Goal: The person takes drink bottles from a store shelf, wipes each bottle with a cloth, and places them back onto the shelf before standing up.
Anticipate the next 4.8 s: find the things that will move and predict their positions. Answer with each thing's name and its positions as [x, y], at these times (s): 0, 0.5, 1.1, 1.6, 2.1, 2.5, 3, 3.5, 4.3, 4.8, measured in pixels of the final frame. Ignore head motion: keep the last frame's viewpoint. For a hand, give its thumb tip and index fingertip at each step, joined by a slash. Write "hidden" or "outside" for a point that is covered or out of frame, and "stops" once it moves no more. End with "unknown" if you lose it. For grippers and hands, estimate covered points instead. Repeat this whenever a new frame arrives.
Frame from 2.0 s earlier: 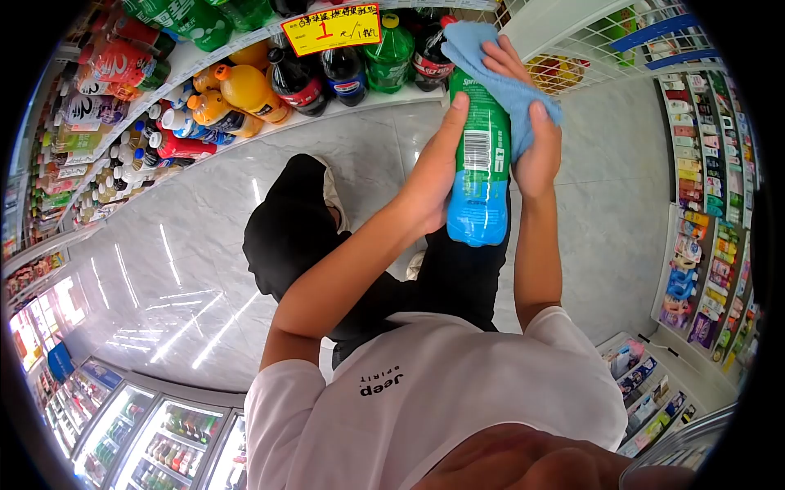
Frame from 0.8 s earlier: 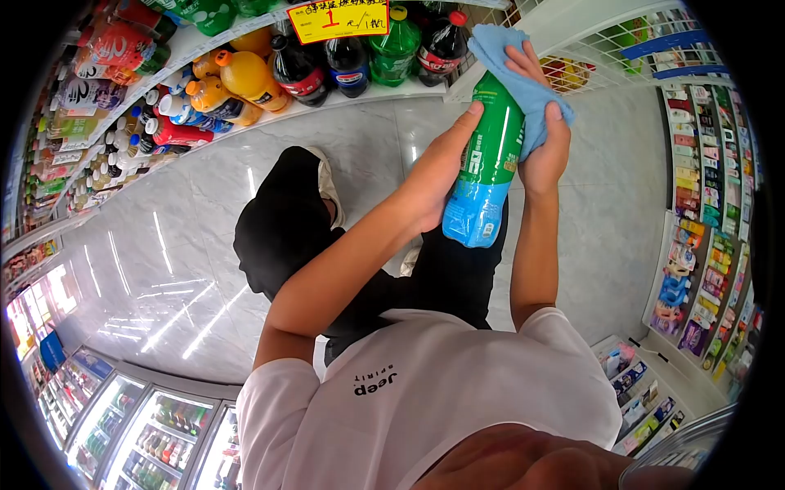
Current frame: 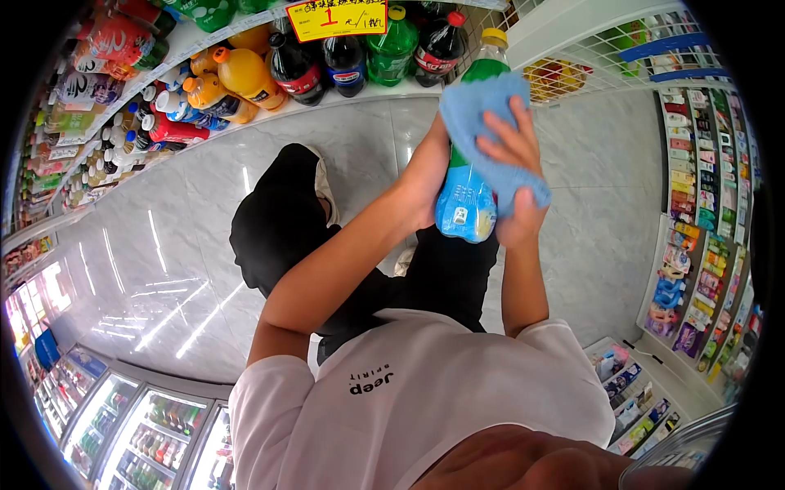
green and blue Sprite bottle: [475, 153] [466, 160] [461, 142] [461, 145] [456, 127] [473, 150] [440, 128] [431, 121] [520, 193] [514, 183]
blue cloth: [491, 132] [476, 120] [480, 134] [471, 106] [473, 162] [496, 78] [478, 182] [458, 184] [549, 113] [566, 109]
left hand: [447, 96]/[495, 114] [430, 100]/[483, 113] [425, 85]/[487, 105] [424, 98]/[476, 111] [417, 81]/[478, 102] [442, 102]/[485, 123] [398, 81]/[463, 96] [399, 86]/[444, 103] [542, 212]/[539, 195] [530, 217]/[515, 164]
right hand: [519, 189]/[476, 138] [502, 172]/[456, 139] [530, 169]/[471, 131] [515, 132]/[461, 100] [529, 209]/[469, 164] [534, 92]/[480, 59] [533, 229]/[476, 174] [450, 243]/[444, 202] [611, 119]/[580, 80] [610, 152]/[586, 110]

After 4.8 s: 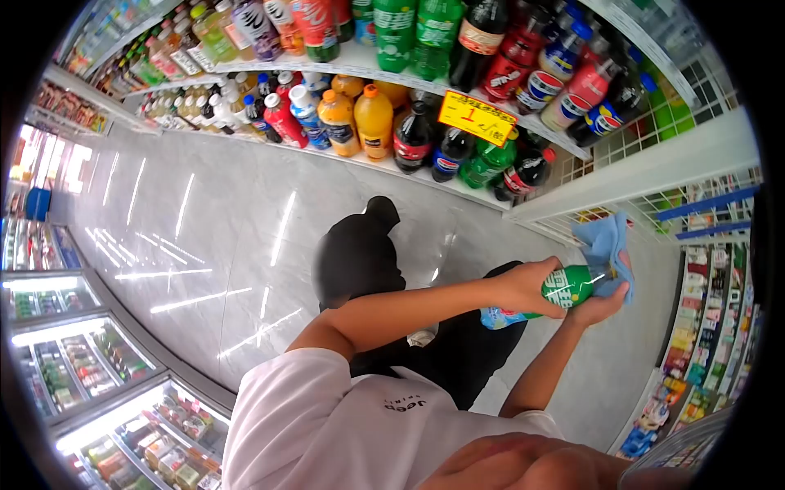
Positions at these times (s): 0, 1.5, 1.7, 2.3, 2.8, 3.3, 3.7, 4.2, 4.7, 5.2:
green and blue Sprite bottle: [554, 292] [348, 15] [337, 16] [342, 11] [342, 10] [354, 8] [354, 10] stops
blue cloth: [606, 247] [492, 280] [491, 281] [491, 280] [491, 280] [490, 279] [489, 278] [488, 278] [486, 277] [478, 273]
red watermelon drink bottle: [318, 27] [318, 27] [318, 27] [318, 27] [318, 27] [318, 27] [318, 27] [318, 27] [314, 16] [293, 18]
left hand: [559, 317]/[558, 278] [381, 28]/[329, 12] [367, 26]/[311, 13] [375, 18]/[326, 7] [375, 23]/[328, 8] [371, 34]/[333, 11] [367, 41]/[335, 19] [335, 34]/[294, 24] [333, 33]/[298, 23] [321, 32]/[287, 27]
right hand: [626, 284]/[619, 252] [519, 273]/[503, 272] [518, 273]/[502, 273] unknown

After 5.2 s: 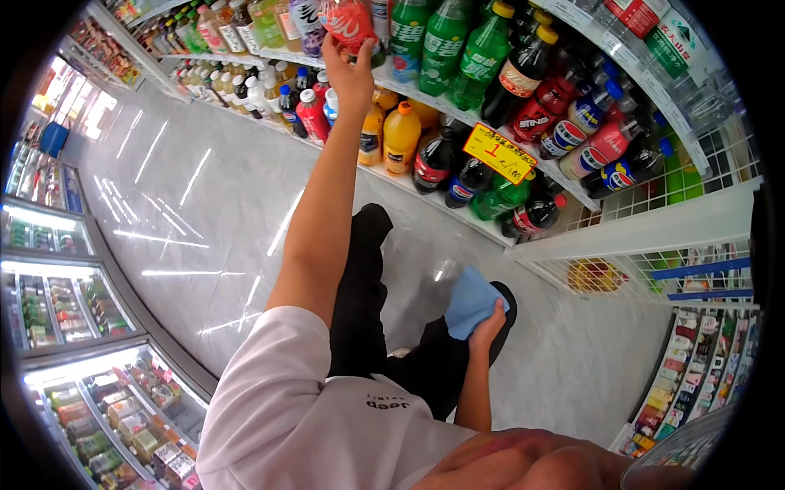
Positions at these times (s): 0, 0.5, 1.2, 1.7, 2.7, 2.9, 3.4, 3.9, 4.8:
blue cloth: [472, 301] [422, 260] [394, 134] [386, 131] [367, 153] [393, 147] [340, 163] [390, 147] [338, 165]
red watermelon drink bottle: [348, 22] [150, 230] [303, 137] [365, 182] [355, 171] [369, 191] [352, 140] [365, 189] [352, 134]
left hand: [374, 42]/[342, 30] [294, 107]/[350, 104] [321, 132]/[354, 151] [368, 162]/[396, 174] [359, 145]/[392, 166] [370, 157]/[400, 186] [355, 135]/[389, 158] [373, 160]/[397, 190] [352, 136]/[383, 151]
right hand: [501, 299]/[485, 293] [459, 251]/[437, 241] [413, 133]/[408, 121] [372, 155]/[381, 130] [348, 181]/[359, 155] [382, 160]/[392, 142] [319, 198]/[315, 179] [381, 168]/[386, 147] [316, 204]/[311, 178]

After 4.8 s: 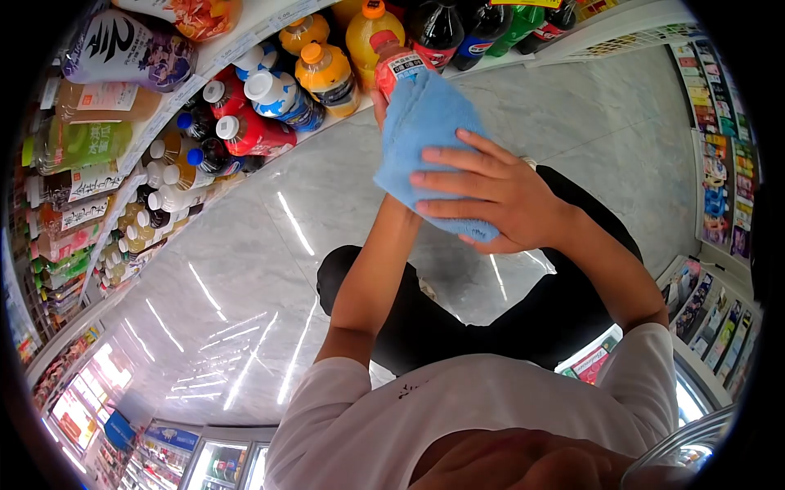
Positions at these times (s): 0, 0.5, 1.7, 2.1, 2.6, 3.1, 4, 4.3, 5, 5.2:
blue cloth: [433, 149] [486, 71] [460, 83] [426, 166] [466, 76] [455, 91] [436, 125] [476, 79] [432, 156] [434, 151]
red watermelon drink bottle: [411, 92] [475, 142] [465, 148] [397, 94] [466, 144] [459, 148] [409, 80] [468, 139] [373, 103] [371, 100]
left hand: [366, 98]/[428, 77] [428, 98]/[478, 103] [415, 100]/[462, 94] [348, 102]/[414, 79] [418, 99]/[461, 92] [421, 106]/[453, 92] [377, 107]/[423, 86] [429, 108]/[466, 100] [338, 117]/[393, 86] [338, 113]/[393, 88]
right hand: [469, 223]/[430, 205] [511, 104]/[469, 71] [486, 134]/[451, 101] [464, 239]/[425, 225] [485, 125]/[455, 86] [477, 141]/[444, 109] [463, 191]/[426, 156] [503, 114]/[463, 74] [469, 220]/[432, 196] [469, 206]/[433, 175]

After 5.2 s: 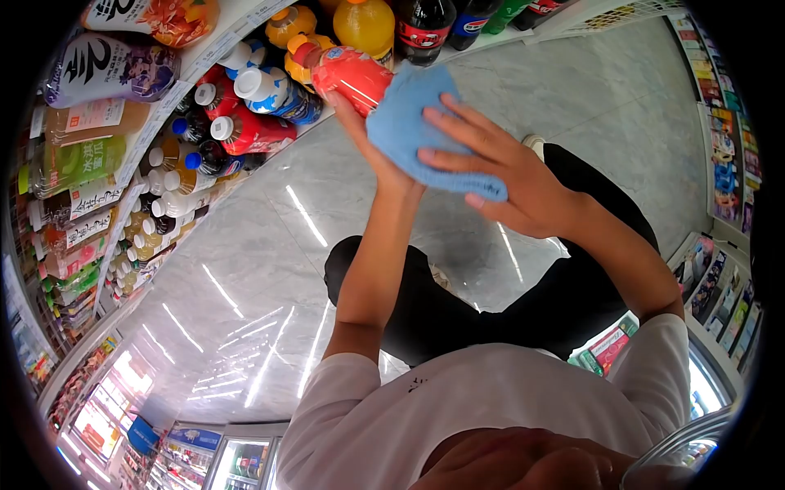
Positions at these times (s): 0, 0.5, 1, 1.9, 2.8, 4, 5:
blue cloth: [429, 132] [448, 81] [475, 63] [467, 148] [494, 154] [364, 170] [401, 264]
red watermelon drink bottle: [362, 86] [429, 113] [454, 117] [386, 108] [406, 104] [413, 228] outside
left hand: [327, 102]/[384, 71] [376, 93]/[412, 62] [406, 92]/[449, 76] [334, 107]/[382, 70] [378, 106]/[419, 74] [354, 216]/[460, 183] outside
right hand: [472, 189]/[430, 158] [483, 129]/[444, 80] [506, 74]/[451, 44] [498, 153]/[455, 127] [513, 126]/[478, 126] [426, 146]/[351, 124] [383, 267]/[402, 244]

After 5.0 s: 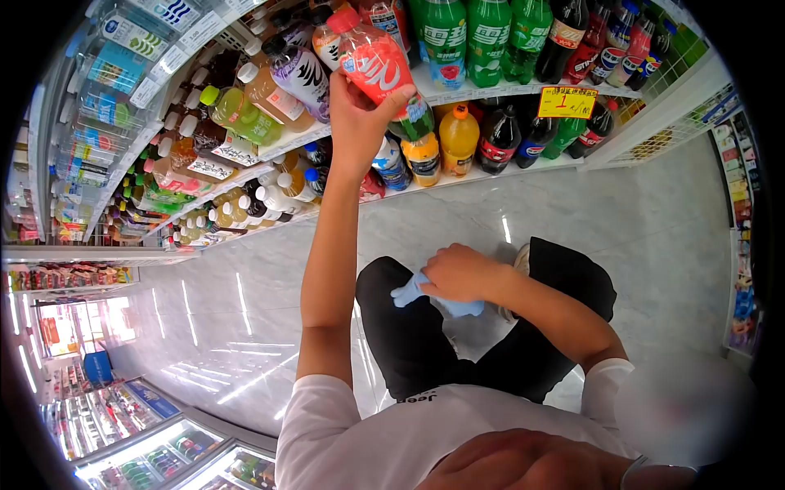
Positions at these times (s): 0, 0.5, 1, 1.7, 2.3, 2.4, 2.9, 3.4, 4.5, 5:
blue cloth: [435, 292] [416, 296] [431, 291] [429, 292] [429, 290] [430, 291] [429, 291] [428, 292] [442, 273] [471, 204]
red watermelon drink bottle: [383, 73] [379, 61] [393, 52] [398, 45] stops
orange and white drink bottle: [329, 44] [329, 44] [329, 44] [329, 44] [329, 44] [329, 44] [339, 51] [343, 51] [349, 69] [406, 176]
left hand: [410, 89]/[370, 65] [410, 83]/[367, 58] [422, 72]/[372, 44] [424, 63]/[373, 34] [415, 67]/[367, 38] [406, 68]/[360, 40] [368, 56]/[307, 26] [367, 55]/[314, 26] [377, 86]/[313, 60] [362, 169]/[380, 142]
right hand: [424, 287]/[440, 281] [426, 301]/[440, 293] [437, 298]/[451, 291] [436, 299]/[452, 292] [437, 296]/[453, 290] [437, 296]/[453, 290] [437, 298]/[452, 290] [436, 299]/[450, 290] [444, 272]/[457, 266] [475, 183]/[481, 193]

